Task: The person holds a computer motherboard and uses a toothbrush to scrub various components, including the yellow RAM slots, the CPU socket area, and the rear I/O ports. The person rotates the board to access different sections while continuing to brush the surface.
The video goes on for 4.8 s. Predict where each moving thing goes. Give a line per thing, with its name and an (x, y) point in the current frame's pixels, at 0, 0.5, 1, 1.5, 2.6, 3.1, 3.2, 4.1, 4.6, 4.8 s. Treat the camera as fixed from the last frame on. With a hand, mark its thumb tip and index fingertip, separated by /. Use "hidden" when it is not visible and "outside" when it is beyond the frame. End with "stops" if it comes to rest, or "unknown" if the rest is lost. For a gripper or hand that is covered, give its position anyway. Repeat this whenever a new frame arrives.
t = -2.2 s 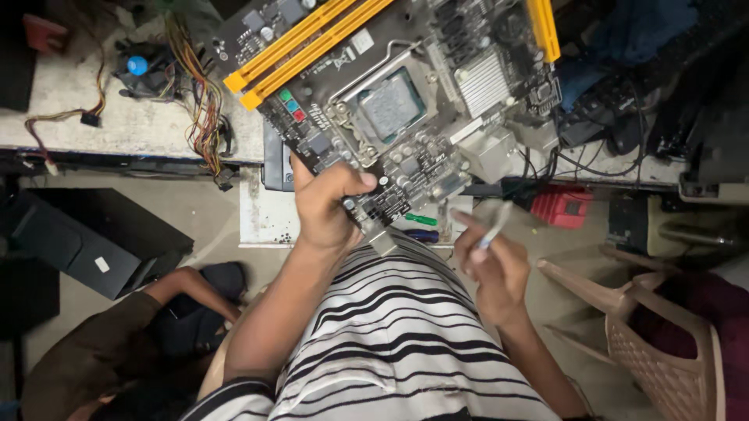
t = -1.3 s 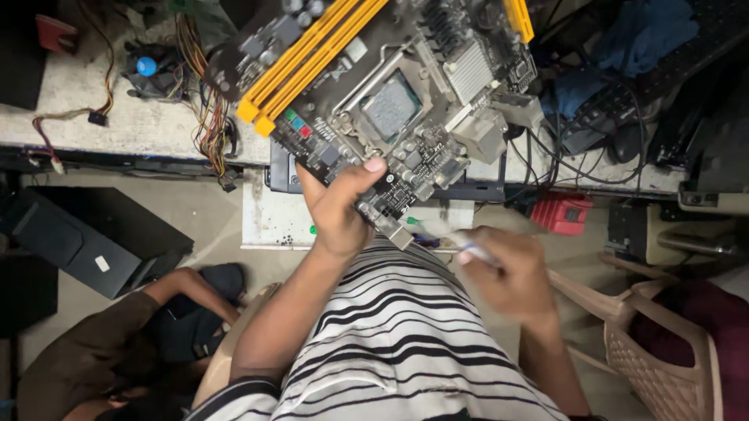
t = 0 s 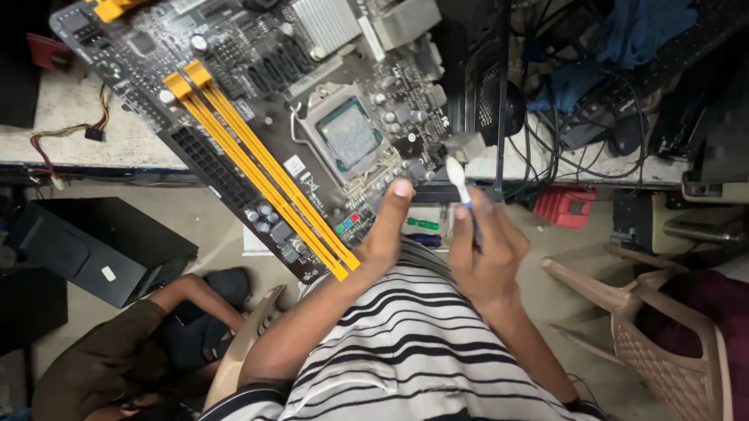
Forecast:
motherboard with yellow RAM slots: (281, 103) (279, 107) (296, 103) (324, 94) (372, 96) (373, 105) (374, 106) (414, 158) (400, 158) (410, 130)
white and blue toothbrush: (468, 208) (481, 209) (469, 223) (523, 250) (509, 204) (504, 212) (492, 212) (610, 151) (536, 176) (520, 194)
left hand: (396, 189)/(420, 174) (398, 194)/(423, 180) (392, 193)/(416, 183) (378, 204)/(388, 189) (381, 216)/(389, 206) (374, 219)/(377, 200) (375, 217)/(377, 203) (344, 244)/(364, 196) (292, 182)/(338, 162) (268, 254)/(313, 200)
right hand: (465, 210)/(467, 189) (474, 211)/(475, 192) (472, 230)/(468, 205) (525, 255)/(519, 245) (505, 206)/(520, 202) (502, 220)/(513, 213) (497, 225)/(507, 218) (619, 165)/(586, 162) (516, 182)/(501, 174) (501, 189)/(484, 176)

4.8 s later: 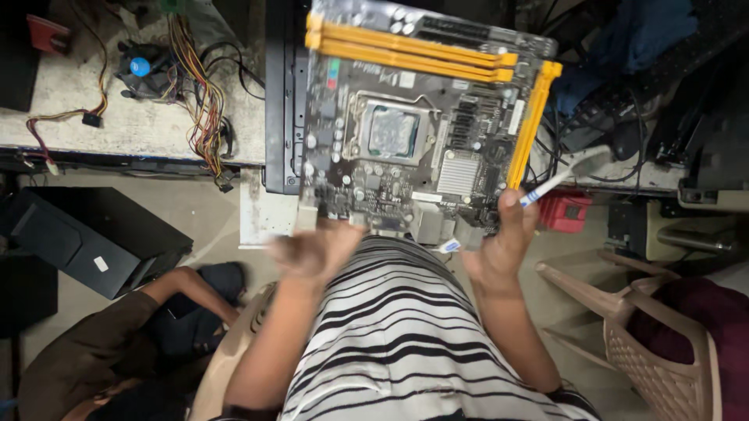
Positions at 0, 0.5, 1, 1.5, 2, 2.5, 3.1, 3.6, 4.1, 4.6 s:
motherboard with yellow RAM slots: (421, 129) (397, 102) (383, 93) (398, 93) (409, 103) (413, 99) (354, 121) (350, 142) (334, 136) (340, 137)
white and blue toothbrush: (529, 198) (493, 225) (430, 252) (423, 234) (426, 221) (435, 223) (522, 186) (416, 106) (402, 62) (321, 23)
left hand: (276, 248)/(323, 195) (359, 208)/(356, 168) (312, 94)/(325, 71) (308, 95)/(344, 92) (326, 110)/(351, 121) (335, 121)/(353, 134) (271, 105)/(310, 99) (288, 116)/(285, 124) (280, 113)/(265, 116) (272, 112)/(257, 112)
right hand: (511, 192)/(493, 179) (529, 219)/(474, 208) (436, 260)/(424, 246) (436, 256)/(431, 239) (433, 241)/(432, 230) (442, 237)/(440, 221) (509, 202)/(499, 210) (403, 137)/(417, 147) (419, 79)/(410, 86) (337, 35)/(332, 18)

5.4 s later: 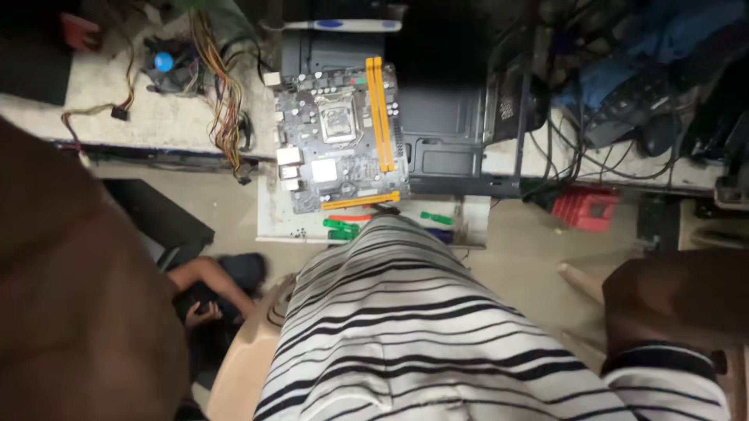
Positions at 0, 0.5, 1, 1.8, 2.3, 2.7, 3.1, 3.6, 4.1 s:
motherboard with yellow RAM slots: (339, 138) (339, 138) (339, 138) (338, 135) (356, 136) (398, 166) (400, 157) (397, 145) (404, 150)
white and blue toothbrush: (334, 23) (334, 23) (334, 23) (383, 21) (434, 90) (504, 119) (529, 168) (475, 175) (474, 169)
left hand: (387, 143)/(375, 104) (378, 154)/(366, 105) (412, 201)/(400, 134) (291, 153)/(258, 137) (310, 150)/(288, 139) (353, 182)/(349, 159) (374, 205)/(363, 166) (393, 210)/(367, 158) (392, 217)/(369, 163)
right hand: (635, 210)/(663, 202) (609, 212)/(636, 204) (604, 108)/(640, 93) (398, 41)/(398, 43) (412, 116)/(418, 114) (466, 136)/(468, 133) (522, 188)/(508, 170) (480, 212)/(476, 171) (480, 212)/(476, 173)

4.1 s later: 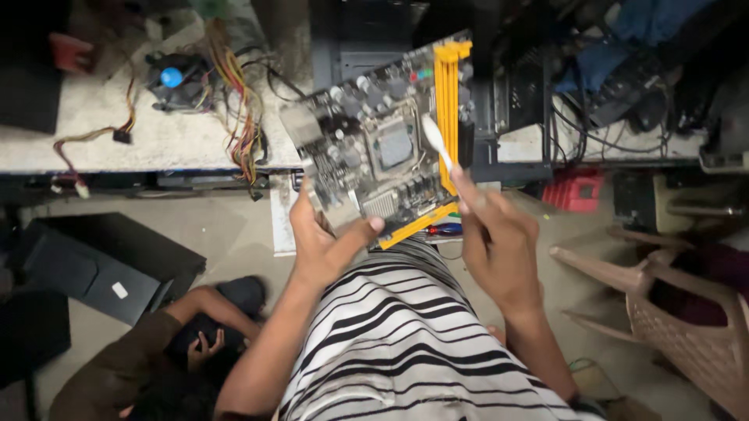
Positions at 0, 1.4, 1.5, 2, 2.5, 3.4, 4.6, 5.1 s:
motherboard with yellow RAM slots: (386, 150) (320, 125) (332, 130) (386, 167) (391, 179) (399, 179) (407, 169) (410, 174)
white and blue toothbrush: (448, 164) (500, 221) (479, 237) (483, 195) (510, 161) (514, 160) (506, 140) (466, 143)
left hand: (377, 219)/(350, 167) (324, 181)/(286, 143) (336, 184)/(301, 142) (352, 220)/(340, 153) (344, 234)/(343, 156) (345, 242)/(349, 165) (372, 242)/(358, 165) (377, 245)/(363, 167)
right hand: (466, 206)/(456, 167) (503, 245)/(503, 215) (487, 258)/(479, 234) (503, 203)/(508, 199) (532, 174)/(539, 175) (535, 168)/(533, 157) (525, 126)/(548, 125) (499, 133)/(521, 130)

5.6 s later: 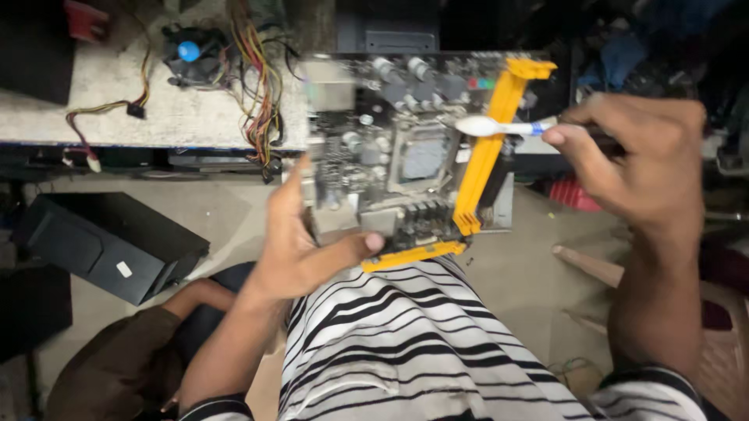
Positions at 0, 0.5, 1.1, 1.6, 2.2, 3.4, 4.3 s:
motherboard with yellow RAM slots: (415, 161) (411, 157) (407, 142) (384, 125) (406, 132) (406, 131) (372, 112)
white and blue toothbrush: (536, 129) (517, 116) (501, 153) (466, 164) (484, 113) (512, 107) (505, 108)
left hand: (373, 235)/(363, 153) (386, 233)/(373, 154) (385, 217)/(365, 141) (390, 209)/(343, 149) (400, 219)/(367, 157) (399, 223)/(368, 158) (372, 208)/(331, 155)
right hand: (538, 117)/(554, 119) (533, 117)/(551, 118) (522, 152)/(530, 149) (472, 177)/(463, 185) (484, 150)/(471, 173) (533, 115)/(522, 135) (523, 126)/(518, 139)

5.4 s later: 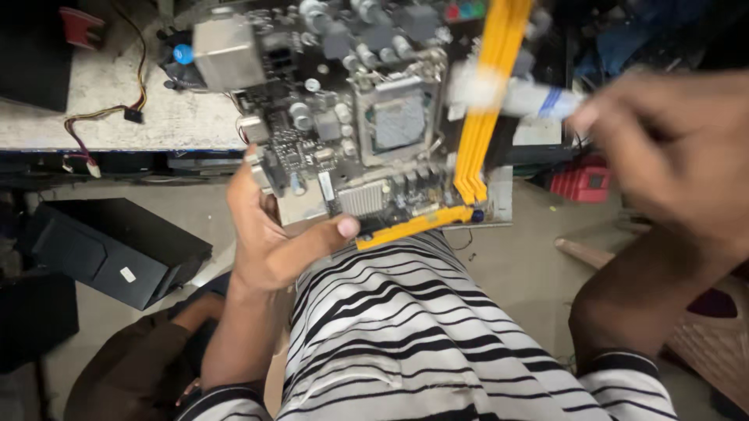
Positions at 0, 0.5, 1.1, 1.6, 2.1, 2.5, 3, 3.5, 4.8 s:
motherboard with yellow RAM slots: (380, 123) (392, 131) (393, 140) (388, 133) (392, 137) (393, 149) (399, 150) (397, 153) (364, 113)
white and blue toothbrush: (548, 102) (568, 102) (594, 96) (542, 143) (581, 103) (741, 154) (708, 110) (575, 121) (447, 198)
left hand: (348, 226)/(330, 162) (336, 235)/(335, 172) (329, 243)/(328, 153) (328, 238)/(321, 154) (333, 232)/(324, 161) (309, 248)/(309, 158) (296, 243)/(291, 135) (219, 165)/(325, 105) (354, 191)/(329, 151)
right hand: (574, 115)/(566, 116) (599, 112)/(612, 106) (586, 138)/(596, 135) (569, 152)/(582, 148) (596, 125)/(604, 119) (705, 136)/(671, 154) outside/(662, 138) (510, 143)/(500, 141) (460, 200)/(458, 201)

